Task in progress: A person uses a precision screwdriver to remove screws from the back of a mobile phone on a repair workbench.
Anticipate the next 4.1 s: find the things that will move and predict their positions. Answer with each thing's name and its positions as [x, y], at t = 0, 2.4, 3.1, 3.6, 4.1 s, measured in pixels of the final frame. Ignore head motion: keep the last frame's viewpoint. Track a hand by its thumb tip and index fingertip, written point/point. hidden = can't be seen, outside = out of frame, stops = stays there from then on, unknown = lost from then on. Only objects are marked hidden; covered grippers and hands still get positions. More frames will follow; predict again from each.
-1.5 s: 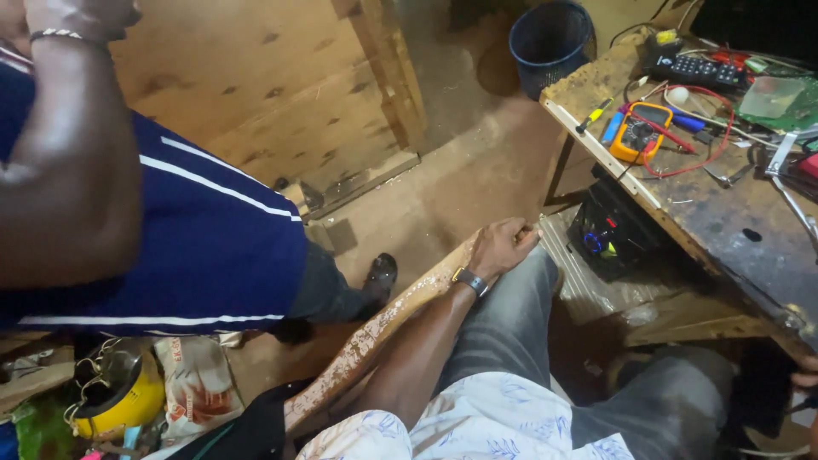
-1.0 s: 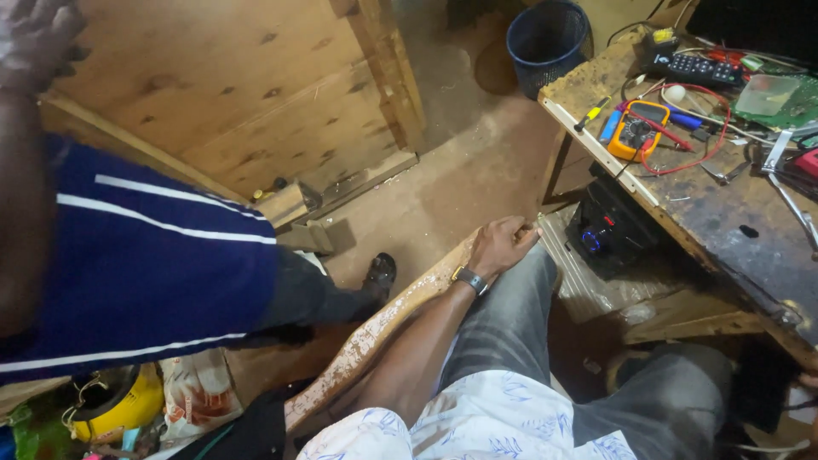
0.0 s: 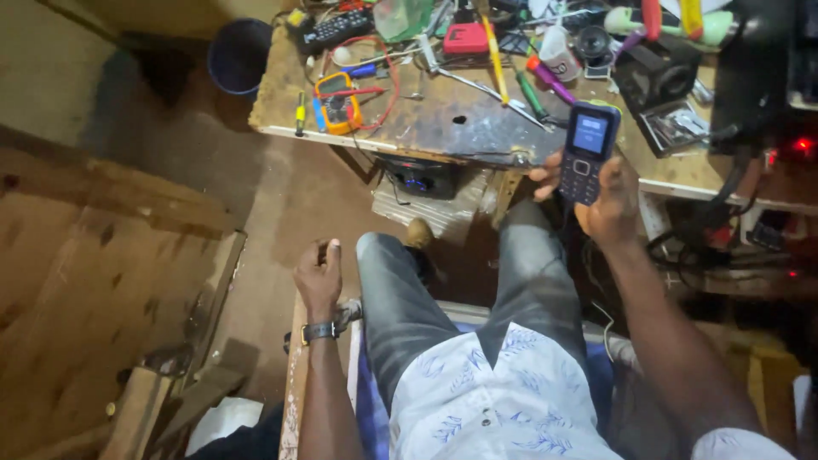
black keypad phone with yellow-green trim: [587, 153] [517, 161] [500, 199] [481, 197] [472, 205]
black charging cable: [566, 222] hidden [503, 264] [519, 247] [513, 253]
left hand: [335, 243]/[332, 242] [437, 245]/[439, 224] [486, 215]/[489, 196] [478, 207]/[479, 199] [470, 215]/[469, 208]
right hand: [624, 161]/[562, 151] [533, 176]/[536, 161] [527, 211]/[518, 198] [520, 234]/[524, 226] [490, 246]/[498, 245]

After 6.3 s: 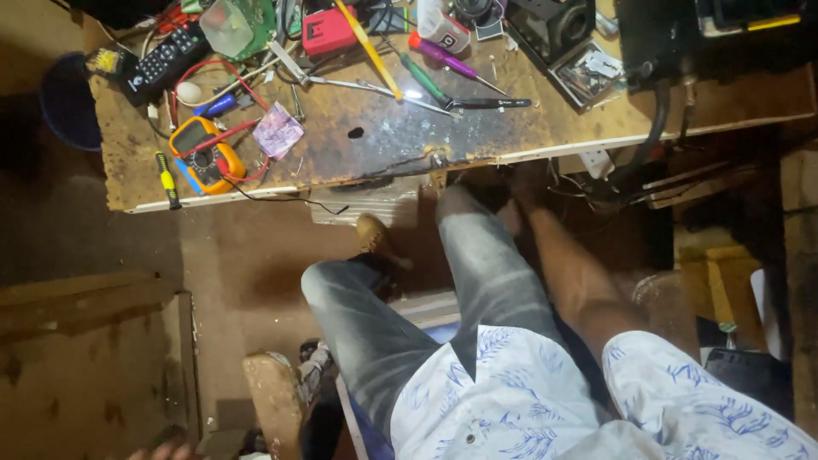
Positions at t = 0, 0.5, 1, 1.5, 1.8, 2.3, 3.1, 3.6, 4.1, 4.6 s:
smartphone in green case: hidden [504, 179] [497, 264] [461, 269] [463, 268] [464, 270] [443, 267] [439, 265] [476, 249] [530, 203]
black charging cable: hidden hidden [554, 265] [537, 303] [516, 312] [510, 313] [520, 314] [515, 301] hidden hidden
left hand: [150, 455]/[157, 429] [449, 284]/[452, 276] [485, 251]/[510, 228] [412, 251]/[464, 223] [416, 251]/[467, 221] [413, 251]/[466, 220] [388, 257]/[437, 211] [388, 259]/[429, 209] [456, 241]/[473, 205] [357, 293]/[350, 278]
right hand: [503, 171]/[513, 159] [509, 166]/[546, 150] [536, 274]/[537, 273] [540, 308]/[533, 298] [523, 312]/[518, 333] [507, 318]/[513, 319] [509, 319]/[518, 309] [505, 312]/[512, 288] [496, 255]/[492, 241] [543, 212]/[545, 210]

